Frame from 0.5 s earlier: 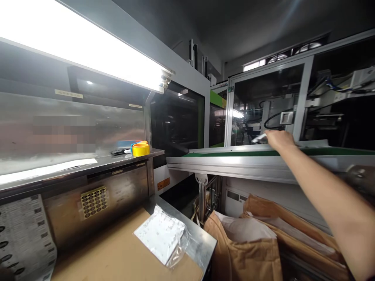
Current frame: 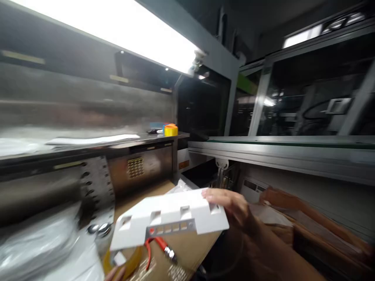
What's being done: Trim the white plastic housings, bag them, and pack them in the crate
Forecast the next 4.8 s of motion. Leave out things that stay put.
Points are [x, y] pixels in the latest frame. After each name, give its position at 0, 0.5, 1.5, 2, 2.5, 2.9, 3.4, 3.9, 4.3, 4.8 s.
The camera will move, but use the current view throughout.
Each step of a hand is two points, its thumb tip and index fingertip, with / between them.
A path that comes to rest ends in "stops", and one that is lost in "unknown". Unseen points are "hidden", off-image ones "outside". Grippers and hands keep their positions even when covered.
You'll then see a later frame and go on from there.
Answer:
white plastic housing: [170, 216] outside outside outside outside outside outside outside outside outside
right hand: [218, 210]/[209, 199] outside [146, 273]/[146, 246] outside outside outside [155, 280]/[145, 274] outside/[135, 279] outside/[130, 275] outside/[138, 272]

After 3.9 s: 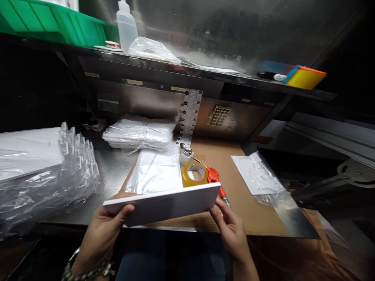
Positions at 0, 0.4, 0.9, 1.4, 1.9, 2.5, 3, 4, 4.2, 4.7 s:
white plastic housing: [165, 205] [169, 207] [179, 205] [174, 207] [145, 200] [116, 180] [133, 178] [151, 184] [153, 185] [154, 185]
small white trimming block: [195, 175] [195, 175] [195, 175] [195, 175] [194, 169] [193, 161] [187, 150] [164, 183] [143, 209] [145, 211]
left hand: [132, 203]/[135, 195] [142, 216]/[147, 210] [142, 222]/[153, 211] [124, 224]/[150, 208] [117, 217]/[125, 193] [100, 191]/[99, 176] [116, 190]/[120, 179] [136, 198]/[142, 183] [138, 200]/[146, 184] [139, 199]/[144, 181]
right hand: [211, 210]/[208, 197] [216, 207]/[213, 195] [216, 207]/[213, 197] [217, 209]/[214, 202] [197, 179]/[191, 175] [194, 162]/[196, 161] [189, 148]/[189, 150] [168, 190]/[164, 184] [154, 209]/[148, 204] [156, 210]/[150, 205]

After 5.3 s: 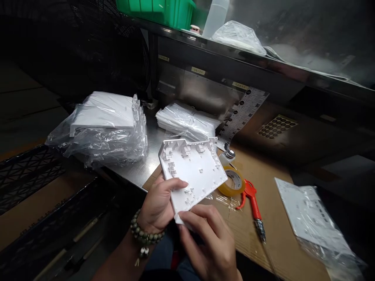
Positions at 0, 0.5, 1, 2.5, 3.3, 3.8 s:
white plastic housing: [192, 173] [192, 173] [167, 176] [194, 204] [217, 201] [216, 201]
small white trimming block: [179, 219] [185, 212] [253, 197] [252, 178] [232, 191] [229, 190]
left hand: [190, 181]/[181, 157] [188, 183]/[182, 160] [152, 188]/[150, 166] [176, 215]/[176, 196] [228, 217]/[212, 175] [228, 221]/[213, 177]
right hand: [187, 220]/[182, 215] [189, 218]/[185, 212] [259, 203]/[258, 197] [260, 184]/[259, 179] [241, 199]/[242, 192] [239, 197]/[238, 190]

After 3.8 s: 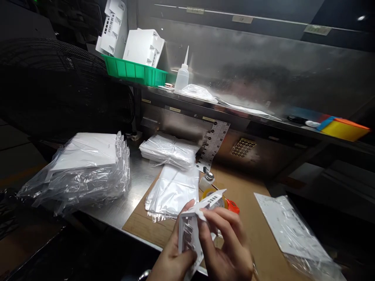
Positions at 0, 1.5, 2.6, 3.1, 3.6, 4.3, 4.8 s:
white plastic housing: [193, 228] outside hidden hidden [145, 262] [224, 252] [239, 251]
small white trimming block: [200, 215] [212, 202] [212, 202] [212, 202] [212, 202] hidden hidden
red air blow gun: [233, 208] hidden hidden [217, 270] [242, 217] stops
left hand: [203, 247]/[191, 204] outside unknown

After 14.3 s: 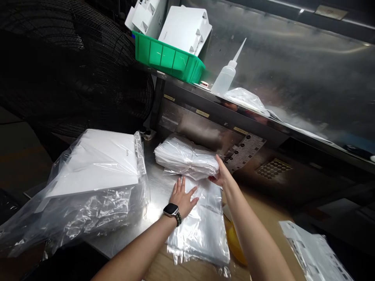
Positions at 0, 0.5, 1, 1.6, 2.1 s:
tied bundle of plastic bags: [187, 158] [186, 160] [173, 152] stops
right hand: [215, 156]/[210, 163] [210, 159]/[206, 165] [196, 150]/[192, 155] [194, 156]/[191, 160] [196, 156]/[194, 160]

